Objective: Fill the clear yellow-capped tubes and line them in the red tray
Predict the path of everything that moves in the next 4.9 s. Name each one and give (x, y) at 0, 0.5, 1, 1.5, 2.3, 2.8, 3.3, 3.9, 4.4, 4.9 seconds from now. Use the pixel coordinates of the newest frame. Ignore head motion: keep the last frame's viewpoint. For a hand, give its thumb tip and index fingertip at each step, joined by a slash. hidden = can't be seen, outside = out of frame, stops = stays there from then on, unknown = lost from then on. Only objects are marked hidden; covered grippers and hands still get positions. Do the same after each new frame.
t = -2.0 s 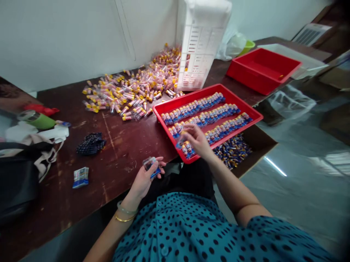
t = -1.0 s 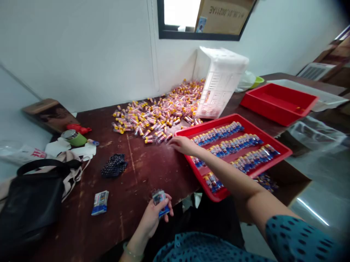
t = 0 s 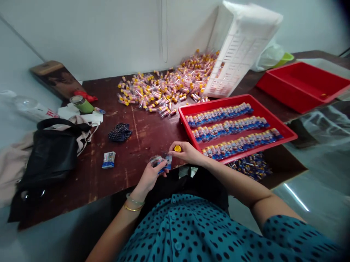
stack of blue label sleeves: (159, 163) (167, 165) (172, 164) (176, 163) (174, 165) (165, 165) (146, 165) (158, 162) (165, 167) (169, 163)
clear yellow-capped tube: (177, 149) (194, 148) (187, 157) (185, 163) (232, 138) hidden hidden hidden hidden hidden
clear yellow-capped tube: hidden hidden hidden hidden hidden hidden (162, 112) (173, 156) (183, 154) (190, 154)
left hand: (168, 162)/(166, 162) (180, 170)/(174, 169) (183, 168)/(180, 164) (185, 163)/(185, 161) (183, 162)/(184, 161) (172, 161)/(173, 159) (152, 161)/(155, 160) (170, 163)/(166, 161) (177, 168)/(172, 170) (182, 168)/(177, 168)
right hand: (169, 153)/(169, 150) (197, 145)/(193, 137) (188, 155)/(188, 148) (186, 162)/(186, 158) (230, 134)/(230, 136) (223, 133)/(225, 131) (162, 113)/(160, 112) (170, 160)/(170, 161) (189, 152)/(184, 150) (199, 144)/(194, 144)

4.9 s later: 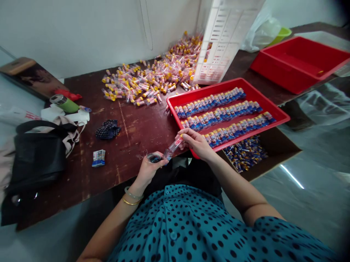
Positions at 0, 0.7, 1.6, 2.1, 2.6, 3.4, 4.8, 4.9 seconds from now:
stack of blue label sleeves: (155, 157) (162, 159) (162, 161) (151, 160) (130, 172) (144, 163) (162, 133) (161, 133)
clear yellow-capped tube: (174, 146) (171, 157) (231, 127) hidden hidden hidden hidden hidden
clear yellow-capped tube: hidden hidden hidden hidden hidden (161, 156) (178, 123) (180, 116)
left hand: (169, 161)/(164, 161) (172, 160)/(173, 158) (169, 157)/(171, 158) (158, 154)/(161, 159) (133, 166)/(141, 165) (160, 163)/(159, 161) (173, 136)/(170, 139) (172, 138)/(169, 139)
right hand: (182, 135)/(179, 135) (173, 155)/(174, 152) (229, 117)/(230, 111) (174, 102)/(172, 100) (150, 109)/(151, 106) (158, 163)/(160, 161) (176, 126)/(177, 130) (183, 115)/(182, 121)

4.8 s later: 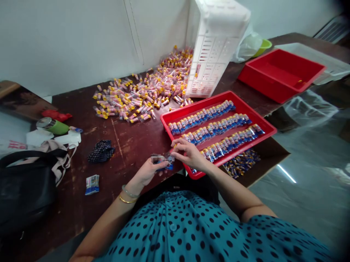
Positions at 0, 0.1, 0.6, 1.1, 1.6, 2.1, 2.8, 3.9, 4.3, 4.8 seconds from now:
stack of blue label sleeves: (159, 160) (158, 160) (160, 157) (165, 157) (168, 154) (161, 158) (137, 164) (150, 154) (151, 152) (154, 154)
clear yellow-capped tube: (174, 150) (176, 143) (176, 150) (175, 157) (177, 156) (222, 146) hidden hidden hidden hidden
clear yellow-capped tube: hidden hidden hidden hidden hidden hidden (151, 112) (169, 146) (177, 138) (168, 144)
left hand: (170, 163)/(167, 165) (169, 165)/(166, 165) (172, 166)/(166, 162) (174, 158)/(174, 159) (177, 156)/(176, 154) (169, 157)/(170, 155) (142, 159)/(146, 160) (161, 155)/(160, 155) (163, 156)/(158, 155) (164, 154)/(164, 153)
right hand: (172, 154)/(174, 157) (179, 142)/(178, 147) (182, 143)/(179, 141) (176, 157)/(176, 152) (177, 155)/(176, 152) (224, 141)/(223, 134) (142, 109)/(144, 108) (165, 150)/(167, 152) (184, 132)/(181, 129) (164, 149)/(164, 150)

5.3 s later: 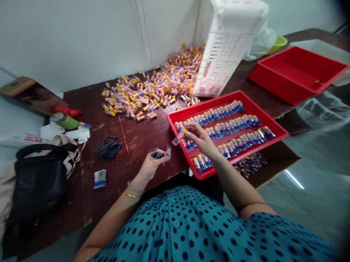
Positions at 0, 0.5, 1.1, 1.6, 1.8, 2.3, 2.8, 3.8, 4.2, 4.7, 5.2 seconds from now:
stack of blue label sleeves: (157, 154) (159, 156) (160, 156) (165, 156) (167, 155) (168, 158) (162, 159) (131, 160) (151, 155) (156, 159) (153, 159)
clear yellow-capped tube: (180, 137) (177, 143) (175, 146) (174, 154) (175, 155) (182, 149) (234, 143) hidden hidden hidden hidden
clear yellow-capped tube: hidden hidden hidden hidden hidden hidden hidden (149, 133) (162, 147) (169, 150) (171, 142)
left hand: (170, 158)/(165, 156) (172, 160)/(169, 163) (172, 160)/(170, 161) (175, 157)/(175, 156) (177, 157)/(176, 156) (174, 153)/(176, 154) (169, 155)/(170, 155) (141, 156)/(139, 156) (159, 156)/(158, 152) (165, 160)/(164, 158) (165, 163)/(160, 160)
right hand: (186, 133)/(183, 129) (183, 135)/(182, 132) (181, 140)/(178, 137) (176, 155)/(176, 150) (177, 154)/(177, 151) (188, 145)/(187, 139) (232, 138)/(233, 133) (150, 134)/(148, 134) (157, 150)/(158, 152) (166, 153)/(167, 154) (176, 140)/(173, 136)

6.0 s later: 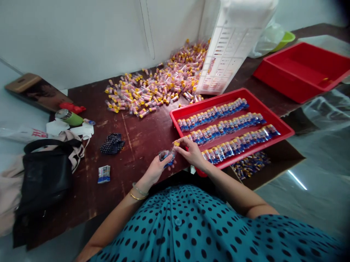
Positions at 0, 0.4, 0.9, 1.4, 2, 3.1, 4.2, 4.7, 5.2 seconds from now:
stack of blue label sleeves: (165, 156) (167, 154) (168, 154) (172, 153) (170, 153) (157, 153) (151, 157) (156, 162) (162, 167)
clear yellow-capped tube: (173, 151) (174, 153) (175, 154) (181, 150) (179, 150) hidden hidden hidden hidden
clear yellow-capped tube: hidden hidden hidden hidden hidden hidden (162, 149) (182, 145) (182, 155)
left hand: (174, 155)/(174, 156) (176, 154)/(175, 155) (177, 155)/(175, 154) (180, 151)/(181, 152) (178, 150)/(179, 149) (164, 147)/(165, 151) (160, 157)/(159, 155) (169, 165)/(165, 164) (175, 173)/(171, 170)
right hand: (175, 147)/(175, 145) (176, 151)/(175, 149) (176, 152)/(177, 141) (177, 163)/(182, 136) (176, 162)/(183, 136) (198, 112)/(196, 107) (158, 154)/(159, 156) (187, 141)/(183, 137) (186, 147)/(179, 142)

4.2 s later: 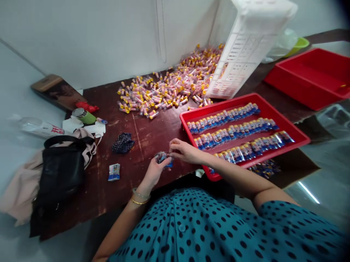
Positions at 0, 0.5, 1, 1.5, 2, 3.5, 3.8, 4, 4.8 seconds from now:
stack of blue label sleeves: (162, 158) (168, 163) (174, 168) (176, 161) (182, 154) (163, 157) (146, 157) (148, 150) (167, 152)
clear yellow-capped tube: (173, 150) (195, 147) (195, 157) (192, 154) (189, 156) hidden hidden hidden hidden
clear yellow-capped tube: hidden hidden hidden hidden hidden hidden (183, 99) (178, 115) (190, 140)
left hand: (171, 159)/(170, 156) (181, 167)/(176, 165) (187, 175)/(182, 172) (189, 167)/(184, 166) (192, 155)/(190, 153) (171, 154)/(170, 154) (154, 151)/(155, 152) (156, 145)/(157, 147) (180, 158)/(175, 158)
right hand: (170, 155)/(171, 157) (201, 143)/(196, 139) (199, 150)/(192, 144) (197, 148)/(191, 143) (192, 155)/(189, 150) (183, 98)/(183, 98) (181, 98)/(181, 96) (176, 116)/(172, 118) (195, 134)/(192, 131)

